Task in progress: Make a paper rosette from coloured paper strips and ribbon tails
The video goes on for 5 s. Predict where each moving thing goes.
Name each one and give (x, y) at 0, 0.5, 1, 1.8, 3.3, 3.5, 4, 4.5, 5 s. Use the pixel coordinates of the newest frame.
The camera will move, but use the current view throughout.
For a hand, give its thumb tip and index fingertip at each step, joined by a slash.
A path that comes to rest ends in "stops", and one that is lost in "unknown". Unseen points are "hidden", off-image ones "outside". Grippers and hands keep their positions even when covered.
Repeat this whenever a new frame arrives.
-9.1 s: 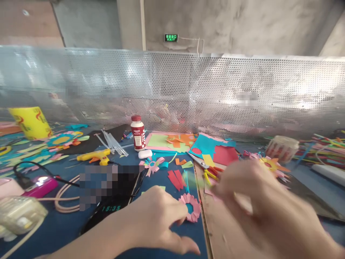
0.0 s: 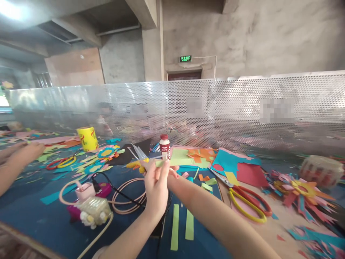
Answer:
light green paper strip: (158, 163) (203, 169) (247, 205) (249, 224) (252, 219) (250, 217) (244, 210) stops
left hand: (169, 160)/(169, 165) (202, 166)/(201, 168) (241, 185)/(246, 204) (257, 223)/(251, 214) (261, 217)/(251, 203) (258, 215)/(248, 201) (249, 207)/(241, 194) (248, 208)/(240, 195) (248, 208)/(242, 193)

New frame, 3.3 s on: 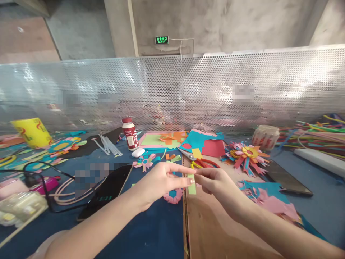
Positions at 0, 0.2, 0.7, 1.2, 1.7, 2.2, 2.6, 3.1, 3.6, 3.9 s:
light green paper strip: (192, 184) (190, 183) (186, 178) (186, 178) (186, 178) (186, 178) (187, 182) (190, 178) (187, 188) (186, 186)
left hand: (195, 179)/(195, 170) (193, 179)/(193, 169) (189, 174)/(189, 165) (188, 175)/(188, 166) (188, 175)/(189, 164) (191, 175)/(190, 166) (192, 179)/(192, 169) (189, 176)/(192, 165) (185, 189)/(187, 193) (181, 182)/(181, 185)
right hand: (194, 175)/(195, 186) (191, 173)/(192, 183) (190, 171)/(188, 177) (188, 175)/(186, 176) (193, 169)/(190, 183) (196, 191)/(190, 188) (195, 192)/(190, 191) (199, 184)/(195, 185) (197, 193)/(193, 193) (186, 208)/(187, 170)

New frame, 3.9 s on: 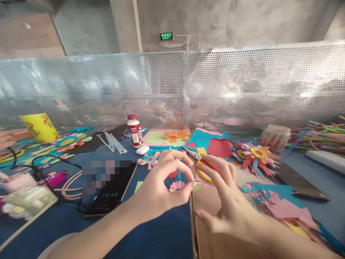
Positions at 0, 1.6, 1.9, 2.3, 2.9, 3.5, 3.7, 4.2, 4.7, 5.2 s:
light green paper strip: (197, 186) (200, 237) (204, 212) (202, 198) (202, 195) (202, 198) (205, 205) (208, 212) (208, 197) (205, 191)
left hand: (191, 182)/(192, 185) (194, 234)/(192, 218) (202, 196)/(195, 198) (200, 185)/(194, 187) (202, 188)/(200, 187) (206, 203)/(205, 200) (205, 213)/(210, 212) (202, 217)/(211, 228) (212, 225)/(199, 192) (205, 201)/(202, 210)
right hand: (195, 209)/(196, 169) (192, 225)/(186, 217) (192, 231)/(192, 216) (193, 208)/(200, 217) (196, 205)/(201, 211) (200, 208)/(198, 206) (202, 210)/(197, 203) (200, 213)/(194, 199) (208, 194)/(200, 180) (212, 190)/(200, 174)

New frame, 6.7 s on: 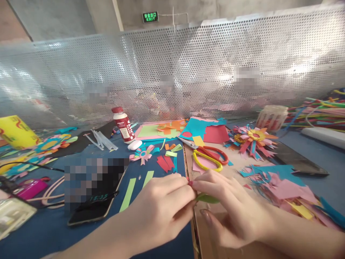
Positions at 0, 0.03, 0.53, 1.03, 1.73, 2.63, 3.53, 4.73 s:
light green paper strip: (207, 199) (207, 199) (214, 204) (207, 188) (198, 171) (180, 156) (178, 154) (178, 153)
left hand: (193, 197)/(197, 206) (193, 197)/(197, 206) (193, 198)/(199, 199) (194, 221)/(210, 238) (188, 178)/(189, 186) (177, 163)/(177, 176) (175, 162)/(177, 173) (149, 159)/(153, 158)
right hand: (206, 213)/(192, 190) (206, 213)/(191, 190) (218, 238)/(196, 191) (244, 256)/(206, 226) (209, 165)/(194, 155) (180, 145)/(187, 157) (181, 144)/(180, 151) (182, 152)/(180, 152)

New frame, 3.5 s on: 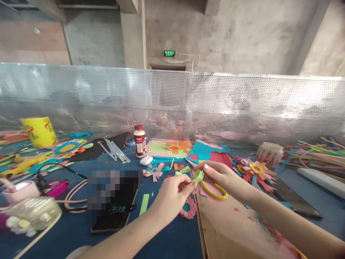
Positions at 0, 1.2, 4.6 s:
light green paper strip: (198, 177) (189, 175) (190, 175)
left hand: (195, 183)/(196, 193) (166, 177)/(168, 176) (151, 205)/(151, 196)
right hand: (201, 169)/(197, 174) (193, 174)/(190, 173) (180, 152)/(173, 150)

